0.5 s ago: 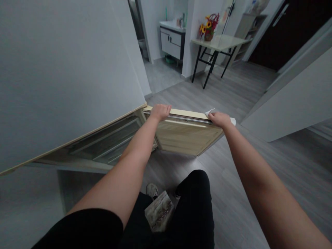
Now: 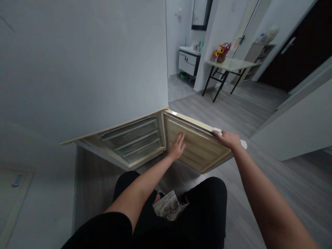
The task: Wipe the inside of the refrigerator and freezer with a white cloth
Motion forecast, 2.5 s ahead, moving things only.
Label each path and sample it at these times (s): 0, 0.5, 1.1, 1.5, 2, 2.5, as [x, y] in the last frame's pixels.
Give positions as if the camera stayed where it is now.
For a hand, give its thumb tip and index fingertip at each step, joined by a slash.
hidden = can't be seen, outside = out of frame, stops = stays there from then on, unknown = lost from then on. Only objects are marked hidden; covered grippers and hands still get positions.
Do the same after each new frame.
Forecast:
white cloth: [222, 134] [210, 141] [207, 142] [203, 147] [182, 154] [170, 155]
freezer door with cream ribbed liner: [198, 145] [194, 153] [192, 154] [188, 157] [174, 160] [167, 161]
small stool with patterned seat: [169, 206] [164, 213] [168, 223] [170, 242] [172, 242] [174, 242]
left hand: [184, 148]/[183, 138] [169, 194]/[167, 195] [171, 213]/[170, 202] [173, 225]/[170, 212] unknown
right hand: [214, 132]/[219, 136] [203, 144]/[207, 148] [199, 146]/[206, 153] [194, 150]/[198, 153] [171, 156]/[177, 152] [159, 158]/[169, 152]

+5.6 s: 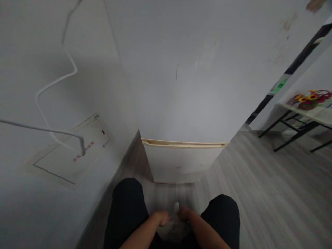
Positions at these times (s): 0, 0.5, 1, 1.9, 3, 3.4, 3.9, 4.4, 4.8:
white cloth: hidden [178, 191] [189, 188] [183, 194] [183, 195] [185, 193] [184, 194] [183, 193] [186, 194]
large white refrigerator door with shelves: [192, 73] [192, 73] [192, 73] [190, 71] [193, 72] [192, 74] [190, 76] [187, 80] [182, 80]

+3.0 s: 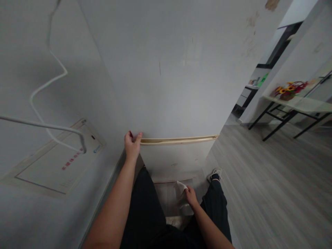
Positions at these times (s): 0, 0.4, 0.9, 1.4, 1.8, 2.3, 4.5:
white cloth: [181, 190] [183, 188] [182, 189] [181, 188] [184, 189] [186, 195] hidden
large white refrigerator door with shelves: [177, 69] [177, 71] [175, 73] [173, 77] [166, 77] [165, 69] hidden
left hand: [141, 134]/[134, 131] [141, 134]/[134, 131] [137, 132]/[132, 132] [135, 140]/[130, 140] [134, 159]/[127, 156] [136, 160]/[130, 153] [145, 167]/[143, 165]

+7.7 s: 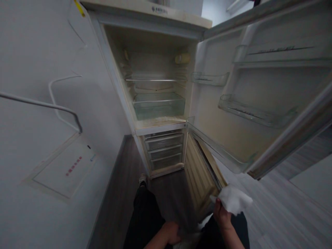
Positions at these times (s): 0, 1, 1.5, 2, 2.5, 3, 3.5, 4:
white cloth: [233, 199] [245, 195] [269, 194] [256, 176] [252, 188] [265, 172] [237, 172] [229, 186]
freezer door with cream ribbed liner: [203, 176] [209, 172] [209, 169] [209, 169] [213, 170] [214, 168] [212, 166] [213, 165]
large white refrigerator door with shelves: [249, 93] [249, 93] [249, 93] [258, 91] [263, 85] [256, 85] [252, 81] [252, 81]
right hand: [216, 199]/[217, 199] [225, 195]/[225, 201] [253, 194]/[256, 196] [252, 178]/[253, 180] [251, 179]/[254, 184] [268, 173]/[268, 176] [245, 171]/[243, 172] [245, 172]/[247, 175]

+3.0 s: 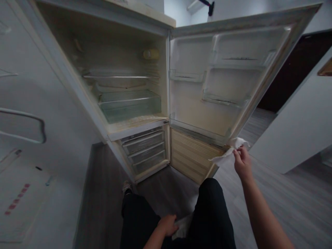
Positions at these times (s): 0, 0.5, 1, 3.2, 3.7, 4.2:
white cloth: [231, 150] [212, 155] [209, 168] [174, 155] [160, 155] [145, 155]
freezer door with cream ribbed liner: [195, 156] [194, 155] [195, 154] [184, 150] stops
right hand: [233, 150]/[233, 153] [218, 153]/[217, 154] [219, 154]/[220, 156] [168, 159]/[168, 161] [150, 158]/[150, 159] [149, 150]/[149, 154]

